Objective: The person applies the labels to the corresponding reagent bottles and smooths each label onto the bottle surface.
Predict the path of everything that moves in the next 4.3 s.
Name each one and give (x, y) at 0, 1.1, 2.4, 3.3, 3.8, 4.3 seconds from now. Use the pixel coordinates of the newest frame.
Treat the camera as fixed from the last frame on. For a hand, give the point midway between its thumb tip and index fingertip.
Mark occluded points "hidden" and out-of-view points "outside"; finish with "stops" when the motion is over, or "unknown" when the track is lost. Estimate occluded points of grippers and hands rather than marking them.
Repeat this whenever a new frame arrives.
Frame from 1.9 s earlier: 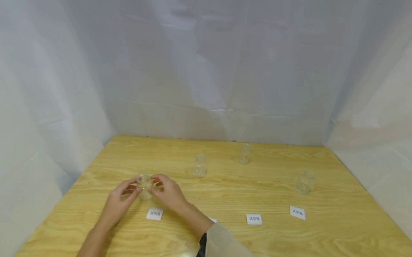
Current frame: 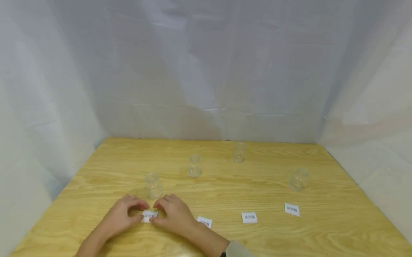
white printed label: (149, 216) (152, 214) (157, 205) (153, 205) (153, 205) (156, 203)
right hand: (149, 210) (152, 210) (156, 198) (151, 203) (150, 204) (155, 198)

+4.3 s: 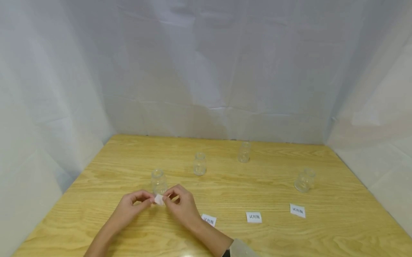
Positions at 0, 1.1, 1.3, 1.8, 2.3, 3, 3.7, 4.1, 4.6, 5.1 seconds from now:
white printed label: (161, 199) (161, 195) (161, 196) (161, 196) (160, 196) (164, 196) (164, 194) (164, 191) (163, 191) (160, 190)
blank label backing paper: (157, 200) (143, 197) (141, 200) (141, 202) (140, 201) (144, 202) stops
left hand: (151, 197) (135, 190) (134, 192) (133, 195) (133, 192) (157, 195) (160, 195) (158, 192) (154, 189) (150, 189)
right hand: (160, 195) (163, 191) (164, 191) (164, 191) (164, 191) (165, 191) (162, 191) (166, 188) stops

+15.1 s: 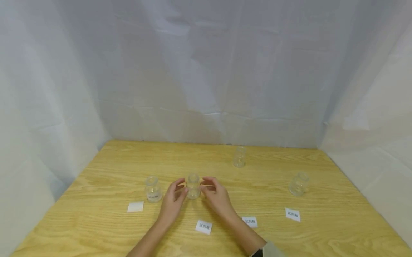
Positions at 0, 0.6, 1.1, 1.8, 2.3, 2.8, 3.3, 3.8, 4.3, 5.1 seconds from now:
white printed label: (204, 227) (204, 227) (204, 224) (204, 218) (206, 210) (205, 212) (205, 213) (201, 211) (200, 212) (204, 207)
left hand: (182, 181) (197, 218) (196, 219) (195, 213) (194, 206) (195, 209) (196, 212) (195, 210) (196, 213) (187, 203)
right hand: (197, 181) (201, 216) (200, 221) (201, 212) (204, 202) (202, 203) (202, 202) (197, 211) (197, 213) (203, 203)

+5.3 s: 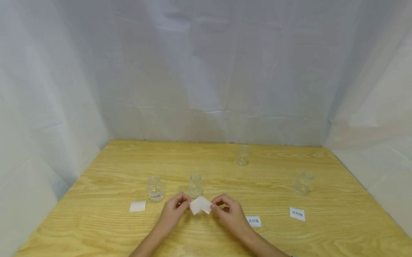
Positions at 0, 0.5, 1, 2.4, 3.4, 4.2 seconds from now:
blank label backing paper: (195, 206) (185, 209) (188, 212) (191, 214) (191, 214) hidden
left hand: (186, 200) (175, 200) (176, 206) (200, 207) (201, 205) (197, 202)

